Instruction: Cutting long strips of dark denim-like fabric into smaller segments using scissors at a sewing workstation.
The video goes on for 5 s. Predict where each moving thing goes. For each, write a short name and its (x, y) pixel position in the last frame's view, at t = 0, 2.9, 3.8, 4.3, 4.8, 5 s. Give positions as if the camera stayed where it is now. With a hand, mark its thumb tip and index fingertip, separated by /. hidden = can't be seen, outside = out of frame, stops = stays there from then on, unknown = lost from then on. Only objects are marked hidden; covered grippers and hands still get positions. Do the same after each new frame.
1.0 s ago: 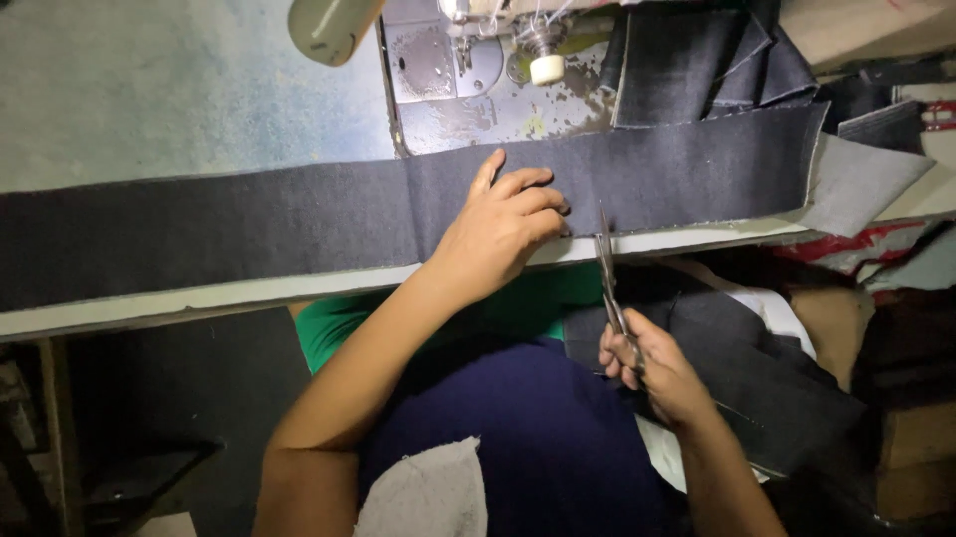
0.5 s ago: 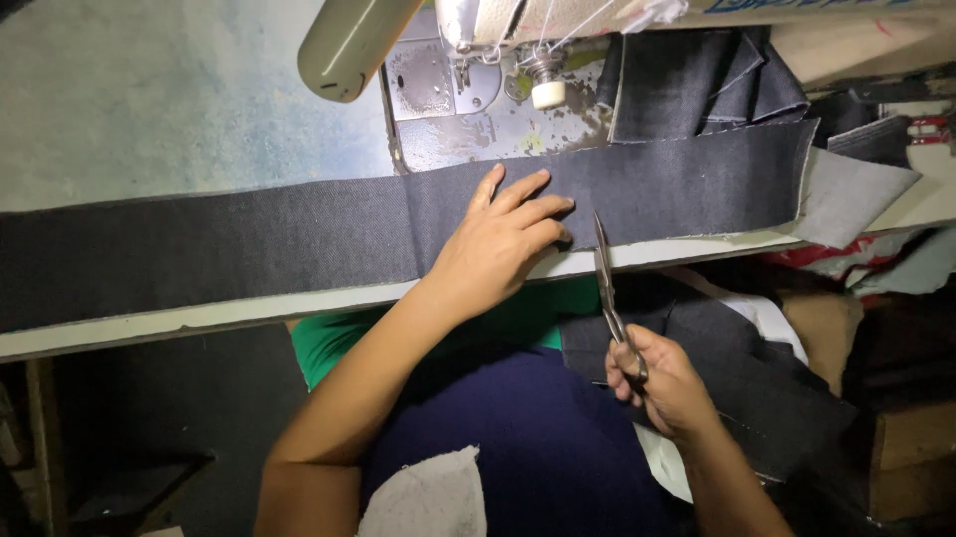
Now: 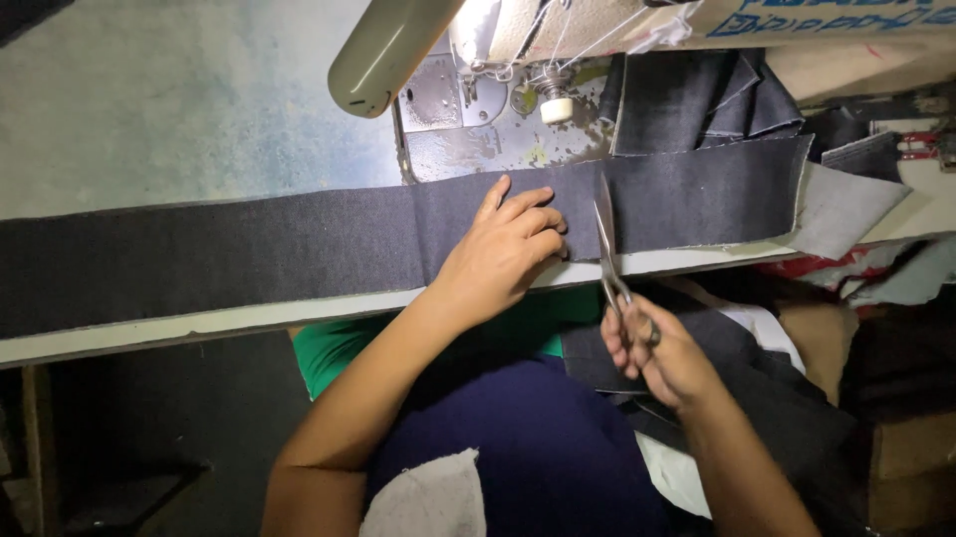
metal scissors: (611, 272) (647, 187) stops
long dark denim strip: (366, 243) outside outside stops
long dark denim strip: hidden hidden (310, 223) (365, 224) (358, 224) (369, 226)
left hand: (558, 260)/(554, 252) outside (369, 353)/(392, 336) (332, 66)/outside (202, 60)/(215, 27) (319, 86)/(298, 43)

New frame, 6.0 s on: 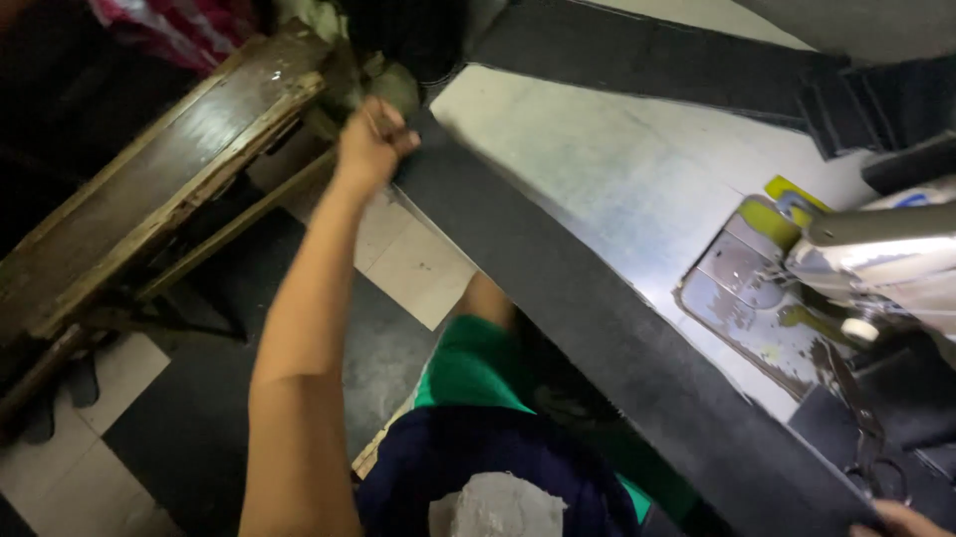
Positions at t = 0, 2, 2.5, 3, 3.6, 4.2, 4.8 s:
metal scissors: (860, 425) (860, 425) (860, 425) (860, 425) (860, 425) (869, 412) outside
long dark denim strip: (612, 336) (612, 267) (611, 268) (649, 294) (660, 271) (645, 266) (640, 262)
right hand: (837, 505)/(834, 488) (865, 402)/(888, 412) (864, 402)/(886, 407) (941, 533)/outside outside (861, 453)/(879, 434) outside

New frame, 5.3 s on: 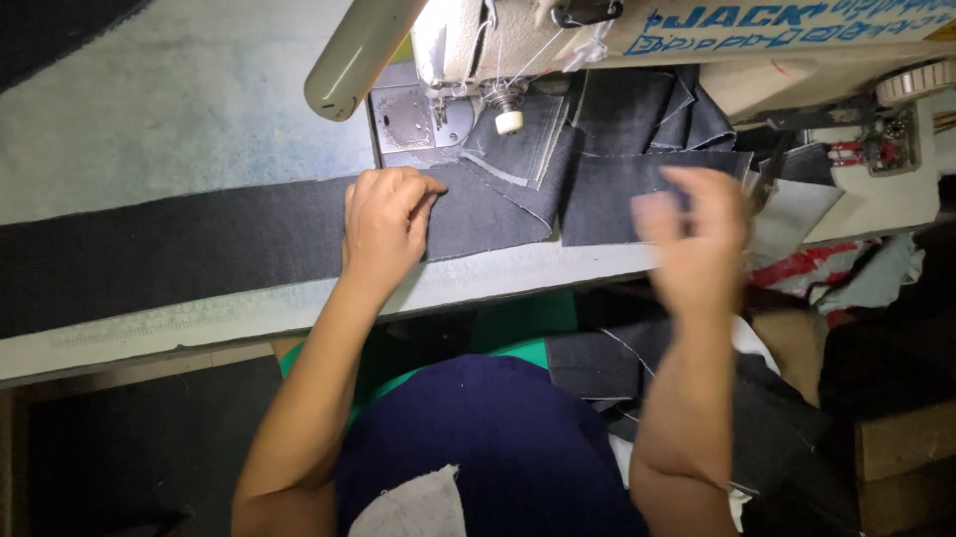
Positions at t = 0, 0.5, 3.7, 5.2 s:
metal scissors: (759, 194) (759, 194) (748, 208) (642, 303)
long dark denim strip: (306, 233) (312, 232) (352, 225) (352, 226)
left hand: (428, 196)/(440, 192) (434, 194)/(439, 193) (178, 208)/(196, 184) (527, 244)/(523, 230)
right hand: (651, 200)/(668, 173) (635, 183)/(707, 132) (738, 247)/(751, 228) (642, 346)/(654, 350)

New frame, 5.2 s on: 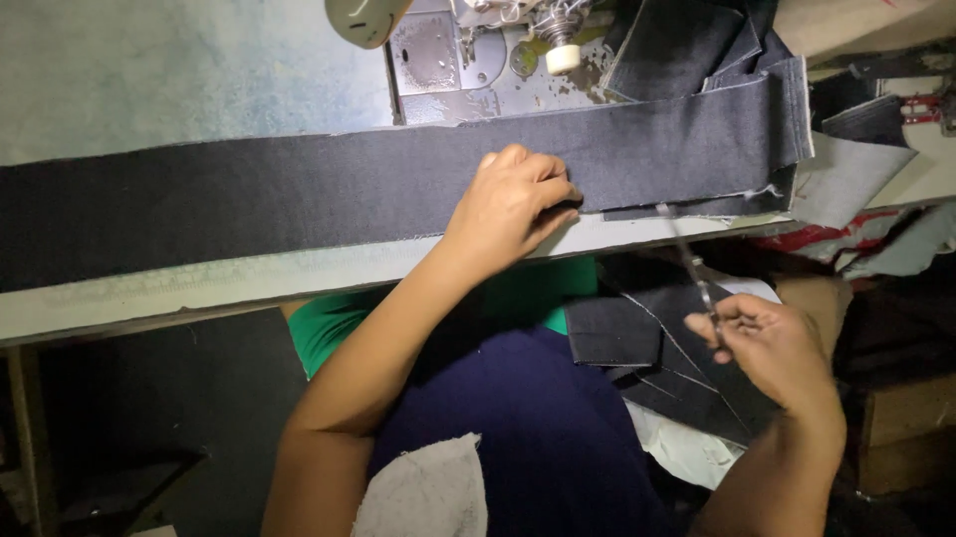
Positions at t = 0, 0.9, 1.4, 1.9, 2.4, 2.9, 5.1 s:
metal scissors: (699, 283) (615, 253) (609, 252) (611, 217) (614, 197) (657, 134) (643, 127)
long dark denim strip: (373, 186) (373, 184) (369, 182) (366, 183) (345, 184) (291, 184) outside
creased denim offcut: hidden hidden hidden hidden (712, 125) (747, 114) (732, 98)
left hand: (577, 216)/(573, 199) (557, 192)/(556, 191) (556, 193)/(556, 189) (566, 194)/(558, 184) (561, 203)/(560, 194) (212, 182)/(146, 157) (255, 230)/(265, 223)
right hand: (690, 327)/(702, 332) (613, 292)/(610, 309) (604, 303)/(611, 320) (618, 250)/(614, 276) (617, 221)/(618, 251) (645, 155)/(661, 188) (662, 224)/(649, 207)

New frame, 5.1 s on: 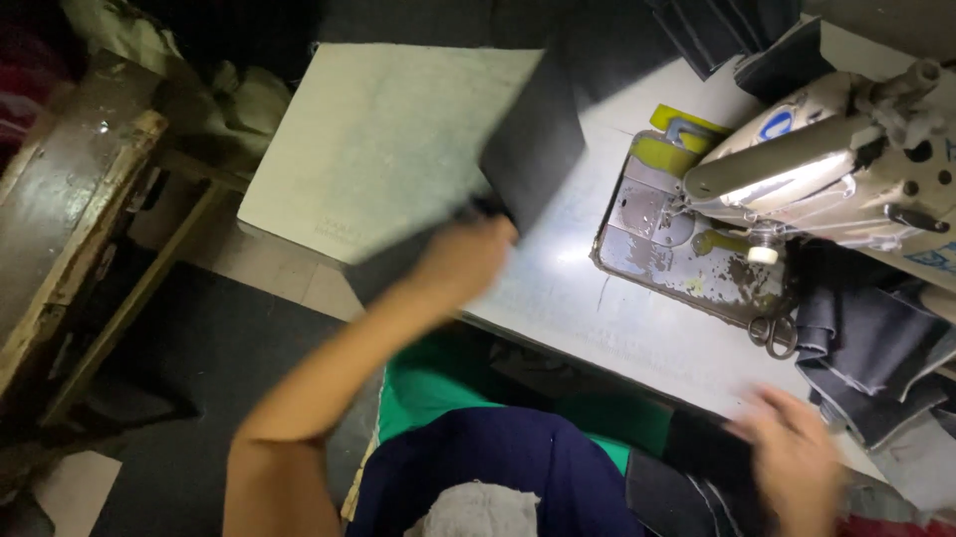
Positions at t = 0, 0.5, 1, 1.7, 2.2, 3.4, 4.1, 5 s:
long dark denim strip: (515, 172) (568, 331) (542, 349) (512, 304) (486, 292) (532, 260) (544, 251) (512, 260)
left hand: (489, 251)/(497, 250) (626, 301)/(636, 294) (453, 187)/(440, 145) (279, 195)/(259, 185) (241, 184)/(232, 201) (409, 167)/(370, 124) (385, 174)/(370, 143) (349, 182)/(332, 148)
right hand: (765, 409)/(756, 391) (587, 454)/(583, 453) (697, 509)/(673, 458) (683, 348)/(699, 340) (651, 329)/(670, 330) (793, 337)/(805, 322) (808, 305)/(822, 306) unknown

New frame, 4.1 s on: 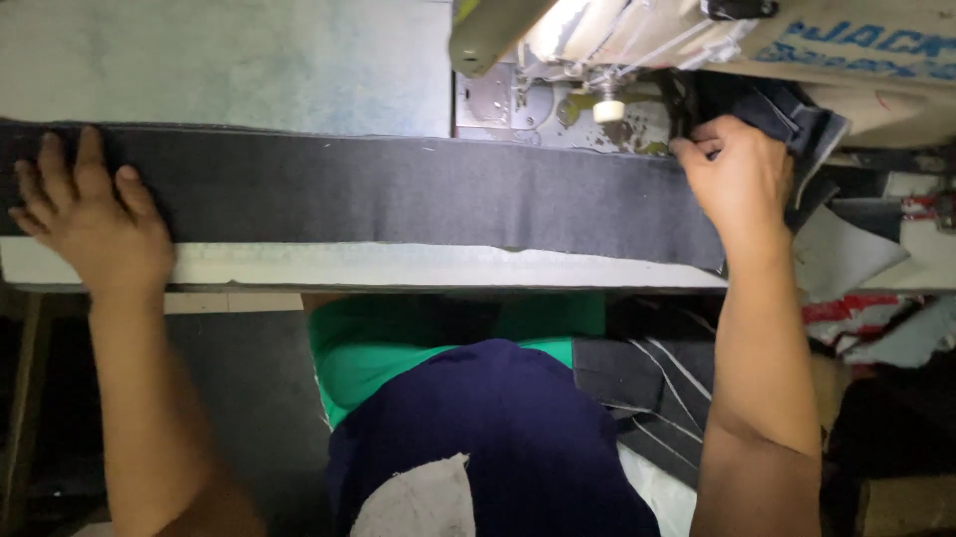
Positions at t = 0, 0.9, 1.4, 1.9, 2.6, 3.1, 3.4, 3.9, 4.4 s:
metal scissors: hidden hidden hidden (614, 165) (763, 207) (757, 230) (762, 233) (758, 240) (746, 259)
long dark denim strip: (373, 191) (344, 214) (307, 214) (327, 214) (378, 193) (400, 193) stops
left hand: (125, 169)/(88, 133) (98, 193)/(47, 156) (92, 198)/(8, 169) (102, 199)/(15, 171) (116, 176)/(31, 146) (566, 249)/(583, 236) (576, 263)/(588, 225) (582, 234)/(583, 226) (577, 235)/(579, 226)

